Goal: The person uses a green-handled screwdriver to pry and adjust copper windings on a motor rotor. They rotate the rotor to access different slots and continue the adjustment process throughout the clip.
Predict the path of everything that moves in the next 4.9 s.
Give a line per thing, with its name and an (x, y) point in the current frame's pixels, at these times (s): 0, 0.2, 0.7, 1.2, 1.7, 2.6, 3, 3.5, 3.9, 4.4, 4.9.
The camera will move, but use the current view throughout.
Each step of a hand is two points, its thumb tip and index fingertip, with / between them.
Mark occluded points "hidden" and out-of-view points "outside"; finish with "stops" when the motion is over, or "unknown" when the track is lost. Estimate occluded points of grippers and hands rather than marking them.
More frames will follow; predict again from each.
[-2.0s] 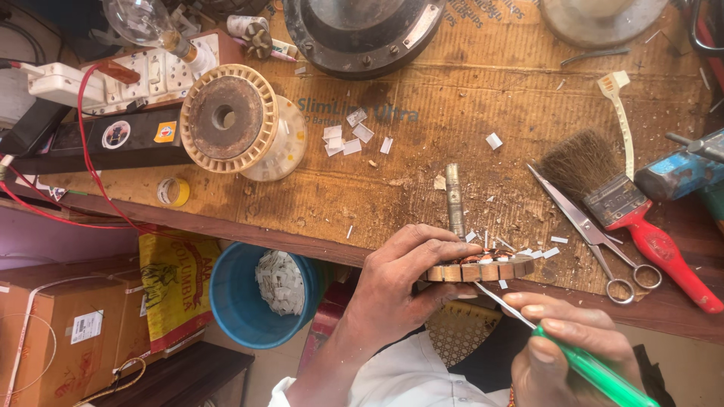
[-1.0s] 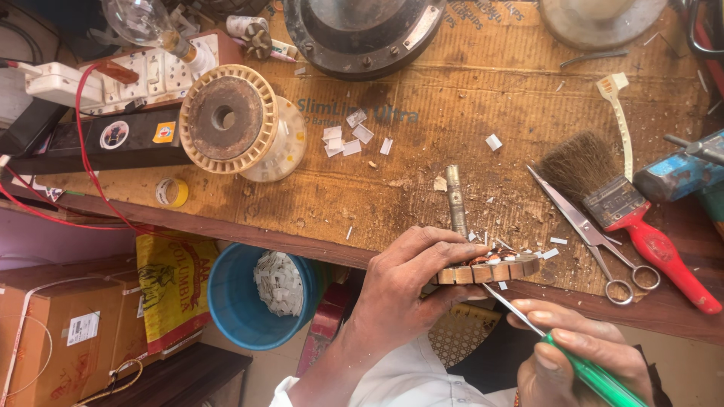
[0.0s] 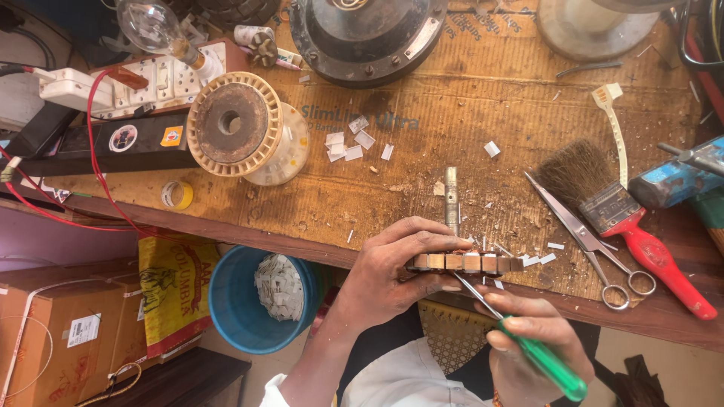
motor rotor with copper windings and steel shaft: (458, 262) (458, 260) (469, 272) (458, 262) (457, 272) (463, 273) (463, 275) (464, 275) (462, 269) (459, 256) (455, 255)
green-handled screwdriver: (518, 337) (526, 329) (442, 366) (649, 348) (630, 327) (561, 355) (552, 361) (548, 362) (500, 357) (475, 323) (515, 353)
left hand: (454, 284)/(463, 240) (452, 284)/(459, 239) (463, 297)/(480, 250) (456, 287)/(461, 242) (450, 298)/(462, 257) (451, 294)/(469, 257) (448, 294)/(472, 258) (450, 296)/(472, 257) (457, 291)/(465, 251) (459, 281)/(463, 237) (459, 279)/(459, 236)
right hand: (492, 328)/(513, 318) (498, 324)/(510, 317) (432, 383)/(426, 359) (648, 371)/(612, 330) (616, 331)/(594, 311) (526, 349)/(545, 329) (543, 365)/(533, 337) (521, 359)/(528, 333) (485, 375)/(487, 352) (452, 353)/(471, 339) (490, 397)/(491, 382)

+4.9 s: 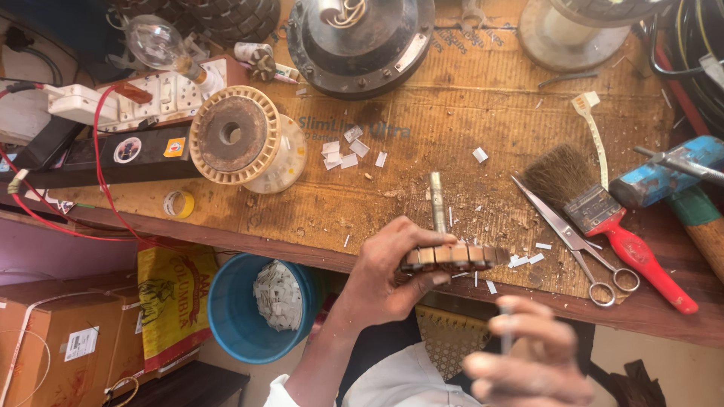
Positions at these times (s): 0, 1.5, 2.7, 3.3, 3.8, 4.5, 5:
motor rotor with copper windings and steel shaft: (448, 257) (442, 303) (456, 300) (477, 316) (476, 320) (459, 304) (455, 285)
green-handled screwdriver: (507, 350) (482, 373) (541, 392) (592, 403) outside (599, 367) (541, 331)
left hand: (452, 280)/(452, 239) (434, 317)/(433, 264) (443, 331)/(442, 298) (468, 353)/(470, 319) (464, 351)/(471, 321) (435, 316)/(459, 285) (477, 308)/(439, 260)
right hand: (484, 393)/(485, 379) (447, 339)/(459, 313) outside/(532, 377) outside/(589, 373) (550, 392)/(573, 382) (557, 332)/(580, 325) (510, 309)/(532, 303)

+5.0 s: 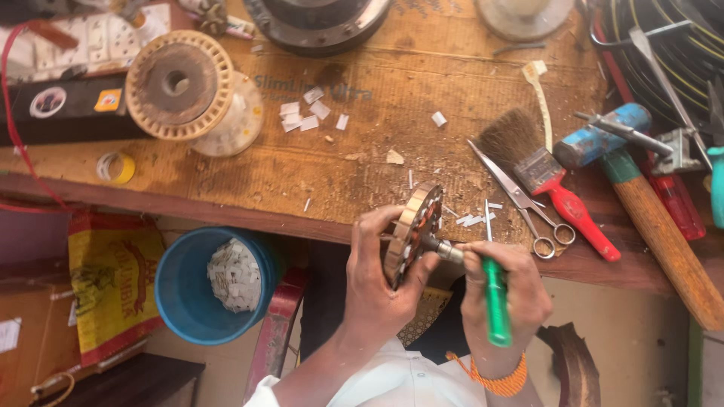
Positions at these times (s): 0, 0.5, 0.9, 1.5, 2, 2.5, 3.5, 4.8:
motor rotor with copper windings and steel shaft: (415, 237) (406, 219) (415, 209) (408, 202) (412, 211) (415, 212) (418, 206) (416, 212)
green-handled screwdriver: (493, 274) (571, 313) (557, 324) (582, 327) (526, 238) (527, 235) (513, 257) (483, 219)
left hand: (437, 256)/(400, 212) (406, 226)/(428, 196) (418, 222)/(433, 169) (404, 215)/(415, 188) (408, 224)/(423, 192) (407, 225)/(428, 194) (404, 218)/(428, 171) (404, 227)/(420, 192)
right hand: (466, 256)/(484, 250) (563, 314)/(585, 273) (617, 336)/(609, 292) (583, 332)/(579, 316) (503, 230)/(553, 197) (499, 239)/(538, 204) (497, 253)/(527, 246) (437, 213)/(450, 181)

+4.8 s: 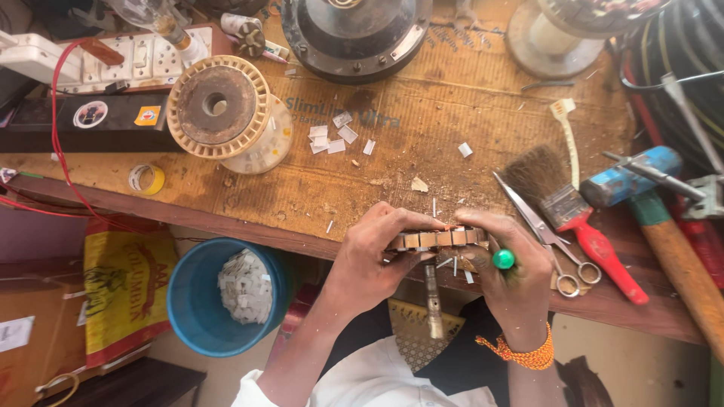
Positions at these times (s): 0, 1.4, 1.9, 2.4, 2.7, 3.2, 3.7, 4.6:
motor rotor with copper windings and steel shaft: (434, 242) (440, 254) (443, 251) (440, 246) (432, 241) (418, 236) (419, 231) (437, 233)
green-handled screwdriver: (501, 253) (507, 272) (505, 262) (502, 253) (500, 255) (485, 254) (484, 253) (582, 281)
left hand: (422, 255)/(439, 223) (437, 284)/(444, 240) (444, 269)/(438, 235) (451, 257)/(431, 224) (442, 252)/(429, 219) (407, 261)/(416, 217) (410, 242)/(426, 209) (423, 252)/(455, 210)
right hand: (455, 244)/(470, 214) (466, 253)/(474, 234) (472, 245)/(477, 227) (468, 238)/(477, 218) (460, 240)/(469, 222) (441, 239)/(456, 222) (440, 238)/(456, 217) (567, 276)/(568, 268)

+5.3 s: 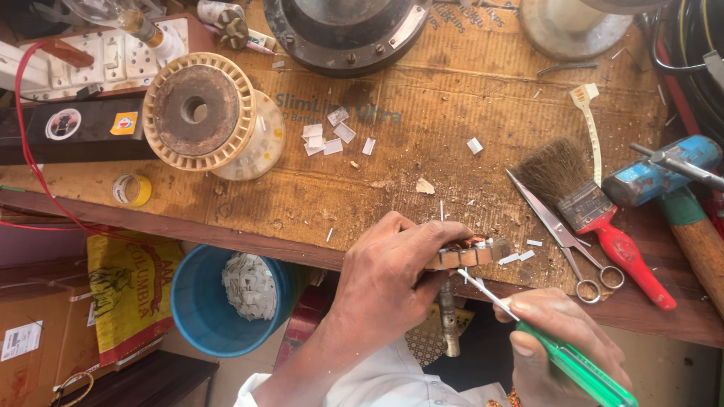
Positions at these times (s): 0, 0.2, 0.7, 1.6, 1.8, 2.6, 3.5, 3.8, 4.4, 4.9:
motor rotor with copper windings and steel shaft: (448, 258) (451, 260) (452, 256) (455, 260) (453, 255) (444, 240) (435, 231) (437, 239) (429, 219) (428, 217)
green-handled screwdriver: (545, 343) (539, 349) (554, 356) (539, 359) (548, 355) (513, 329) (497, 301) (514, 291) (521, 257) (532, 264)
left hand: (446, 275)/(466, 226) (447, 276)/(470, 229) (442, 272)/(461, 230) (451, 276)/(468, 233) (454, 272)/(468, 225) (427, 258)/(436, 221) (415, 241)/(417, 214) (415, 260)/(421, 221) (406, 224)/(401, 207) (409, 215)/(401, 206)
right hand: (513, 332)/(524, 301) (504, 322)/(522, 303) (524, 336)/(535, 316) (525, 369)/(522, 342) (541, 373)/(541, 336) (483, 323)/(499, 294) (468, 288)/(481, 262) (481, 279)/(486, 252) (519, 257)/(498, 241) (529, 263)/(513, 247)

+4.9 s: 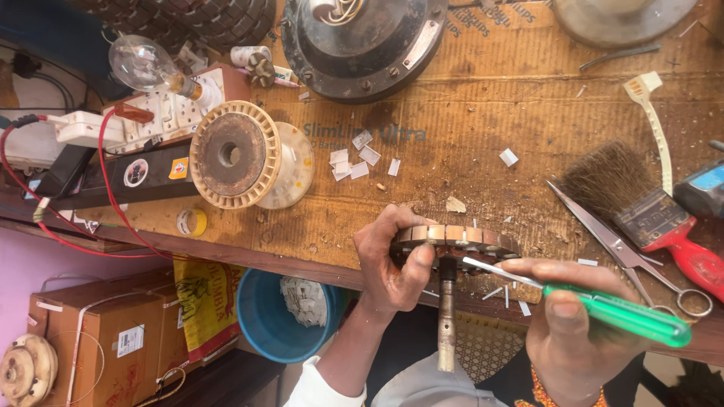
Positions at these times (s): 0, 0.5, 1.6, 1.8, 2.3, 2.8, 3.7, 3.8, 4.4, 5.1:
motor rotor with copper windings and steel shaft: (451, 246) (447, 239) (441, 241) (444, 243) (437, 238) (439, 240) (441, 235) (439, 236) (445, 240) (443, 242)
green-handled screwdriver: (572, 297) (522, 315) (536, 275) (530, 282) (535, 272) (559, 301) (507, 299) (503, 305) (421, 324) (543, 323)
left hand: (429, 248)/(424, 233) (427, 236)/(426, 222) (429, 255)/(426, 223) (433, 253)/(428, 225) (417, 240)/(419, 220) (415, 239)/(416, 219) (414, 238)/(419, 215) (411, 237)/(418, 215) (385, 229)/(418, 214) (394, 243)/(429, 215)
right hand: (567, 298)/(551, 275) (498, 305)/(510, 277) (515, 269)/(518, 254) (502, 273)/(510, 259) (530, 270)/(517, 252) (544, 299)/(539, 276) (470, 283)/(485, 259) (468, 292)/(478, 269) (396, 306)/(411, 283) (508, 310)/(513, 292)

